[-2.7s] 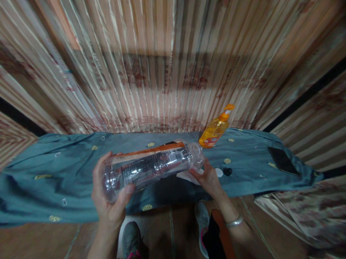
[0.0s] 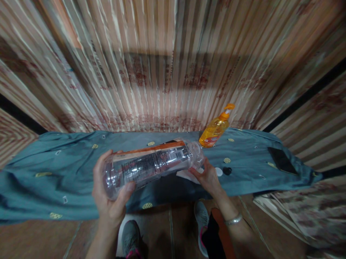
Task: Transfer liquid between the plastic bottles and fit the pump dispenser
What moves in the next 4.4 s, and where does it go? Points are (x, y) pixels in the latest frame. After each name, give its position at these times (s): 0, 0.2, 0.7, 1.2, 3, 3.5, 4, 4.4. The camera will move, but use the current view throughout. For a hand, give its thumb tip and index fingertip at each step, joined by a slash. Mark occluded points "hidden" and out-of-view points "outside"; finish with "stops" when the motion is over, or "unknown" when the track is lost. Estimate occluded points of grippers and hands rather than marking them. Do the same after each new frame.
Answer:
left hand: (132, 178)/(111, 152) (133, 178)/(111, 152) (134, 179)/(111, 152) (135, 178)/(112, 152) (127, 180)/(106, 152) (130, 185)/(105, 152) (125, 184)/(108, 153) (125, 185)/(109, 154)

